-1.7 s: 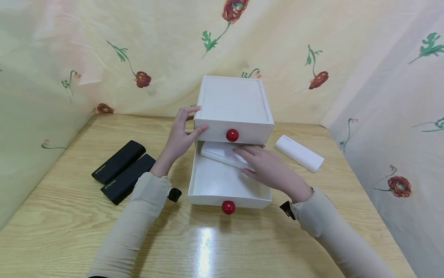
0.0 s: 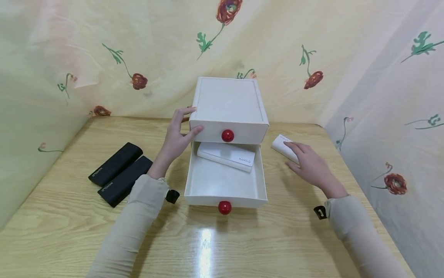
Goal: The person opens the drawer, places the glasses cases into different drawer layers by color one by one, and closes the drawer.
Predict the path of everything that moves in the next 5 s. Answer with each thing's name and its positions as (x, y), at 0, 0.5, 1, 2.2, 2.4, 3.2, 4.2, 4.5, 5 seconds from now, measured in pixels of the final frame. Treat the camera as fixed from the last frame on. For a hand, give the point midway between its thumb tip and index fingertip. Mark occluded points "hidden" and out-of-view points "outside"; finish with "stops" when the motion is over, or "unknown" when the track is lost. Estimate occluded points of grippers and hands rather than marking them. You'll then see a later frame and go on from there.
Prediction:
white glasses case: (294, 152) (294, 152) (293, 152) (290, 157) (290, 160) (296, 169) (242, 168) (227, 171) (220, 174)
right hand: (293, 153) (301, 157) (303, 154) (303, 162) (303, 166) (312, 178) (261, 176) (245, 178) (236, 180)

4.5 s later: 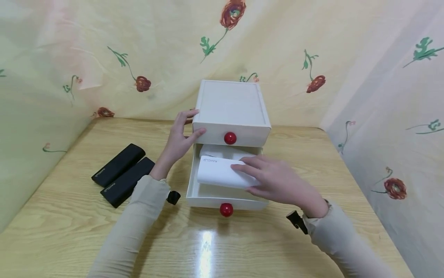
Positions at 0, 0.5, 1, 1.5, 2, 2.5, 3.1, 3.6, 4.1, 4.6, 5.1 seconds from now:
white glasses case: (230, 173) (222, 176) stops
right hand: (247, 180) (238, 182) (237, 183) (237, 184) (237, 185) (244, 179) (247, 186) (246, 202) (245, 216) (242, 221) (236, 217)

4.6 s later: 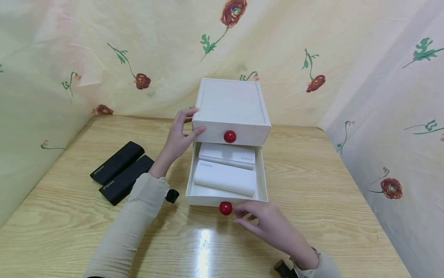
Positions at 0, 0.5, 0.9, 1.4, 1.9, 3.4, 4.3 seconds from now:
white drawer with red knob: (227, 180) (227, 180) (227, 179) (226, 175) (226, 169) (227, 155) (227, 152)
right hand: (241, 219) (235, 215) (234, 214) (231, 209) (232, 200) (233, 171) (234, 161)

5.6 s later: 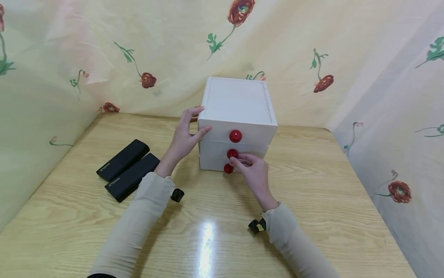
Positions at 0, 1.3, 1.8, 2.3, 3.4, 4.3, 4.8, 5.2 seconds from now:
left hand: (215, 118) (203, 121) (200, 137) (206, 152) (233, 176) (238, 169) stops
right hand: (239, 158) (284, 133) (281, 121) (277, 120) (275, 117) stops

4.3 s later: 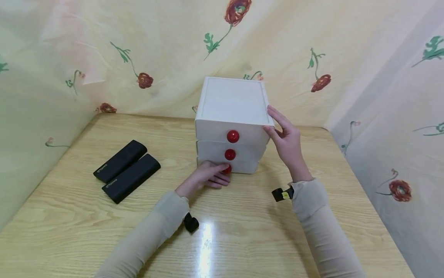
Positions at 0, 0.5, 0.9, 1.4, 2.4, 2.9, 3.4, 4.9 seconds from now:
white drawer with red knob: (228, 165) (228, 165) (227, 166) (227, 169) (227, 174) (227, 177) (228, 178) (225, 185)
left hand: (236, 169) (236, 169) (236, 170) (235, 176) (236, 188) (235, 194) (236, 199) (232, 212)

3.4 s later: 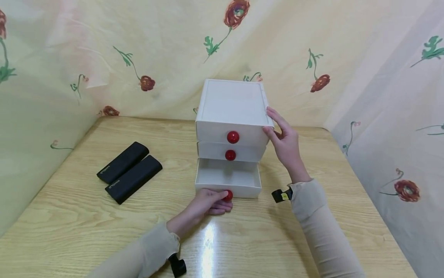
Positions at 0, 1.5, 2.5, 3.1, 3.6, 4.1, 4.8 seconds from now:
white drawer with red knob: (228, 178) (226, 184) (227, 188) stops
left hand: (237, 198) (233, 211) (234, 217) (234, 220) (221, 226) (200, 223) (179, 185)

